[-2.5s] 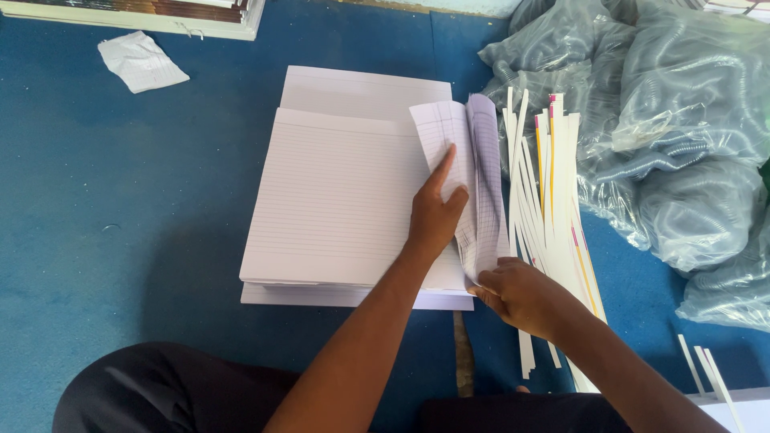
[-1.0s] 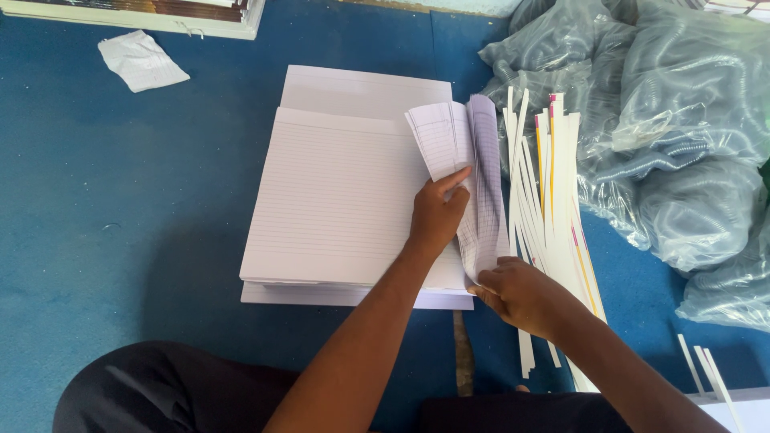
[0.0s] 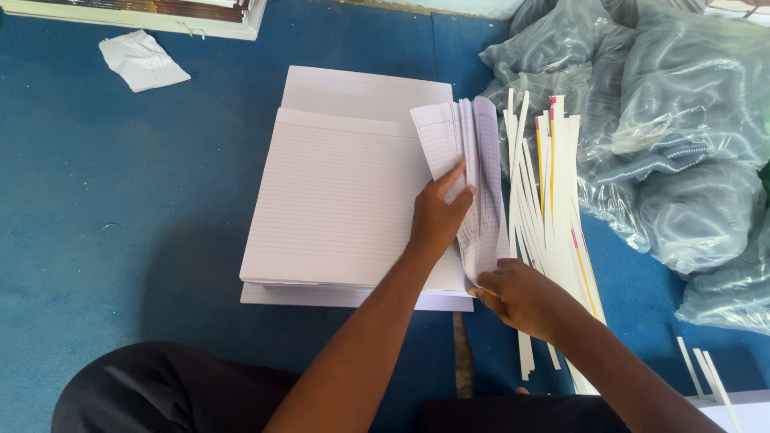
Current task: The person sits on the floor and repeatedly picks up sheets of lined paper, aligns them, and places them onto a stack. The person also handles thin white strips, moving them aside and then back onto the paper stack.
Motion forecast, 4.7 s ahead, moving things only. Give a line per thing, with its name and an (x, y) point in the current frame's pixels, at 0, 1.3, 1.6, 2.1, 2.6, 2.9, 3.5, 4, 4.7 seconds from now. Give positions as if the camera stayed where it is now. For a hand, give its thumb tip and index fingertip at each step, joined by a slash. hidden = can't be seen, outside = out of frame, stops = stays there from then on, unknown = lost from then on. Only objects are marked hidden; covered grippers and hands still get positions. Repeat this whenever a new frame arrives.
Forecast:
left hand: (473, 189)/(463, 161) (472, 190)/(462, 157) (471, 187)/(476, 169) (484, 191)/(473, 173) (472, 193)/(468, 158) (469, 193)/(474, 160) (466, 187)/(461, 174) (482, 187)/(459, 179) (468, 189)/(460, 161)

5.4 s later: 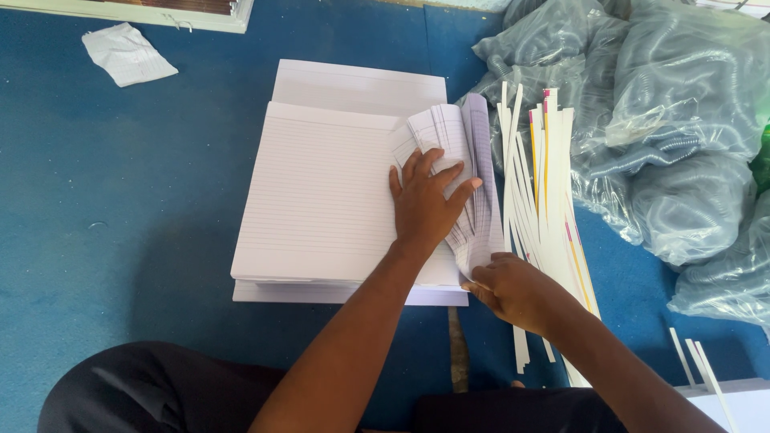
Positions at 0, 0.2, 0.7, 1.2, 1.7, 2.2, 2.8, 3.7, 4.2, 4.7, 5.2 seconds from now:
left hand: (480, 185)/(461, 172) (476, 185)/(461, 171) (470, 185)/(461, 171) (461, 187)/(467, 173) (478, 187)/(463, 175) (470, 187)/(463, 175) (462, 189)/(468, 173) (474, 188)/(465, 175) (470, 191)/(463, 174) stops

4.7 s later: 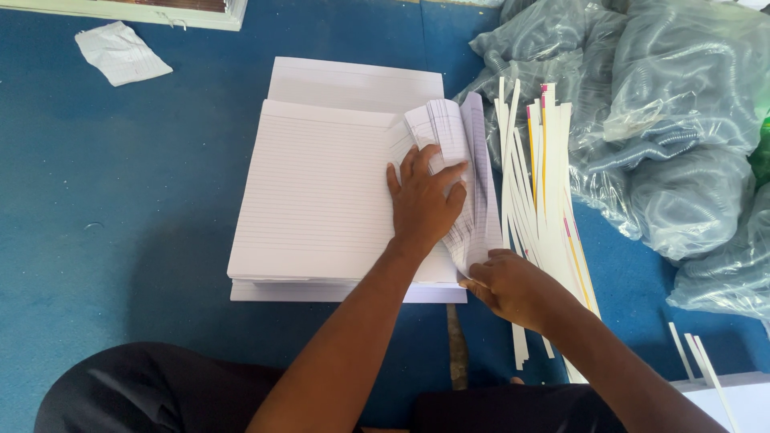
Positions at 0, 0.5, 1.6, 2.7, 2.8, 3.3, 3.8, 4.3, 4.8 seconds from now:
left hand: (461, 187)/(465, 170) (460, 186)/(463, 167) (476, 187)/(462, 173) (482, 188)/(462, 174) (480, 188)/(463, 172) (474, 188)/(463, 173) (463, 190)/(458, 154) (483, 189)/(463, 175) (482, 191)/(464, 174)

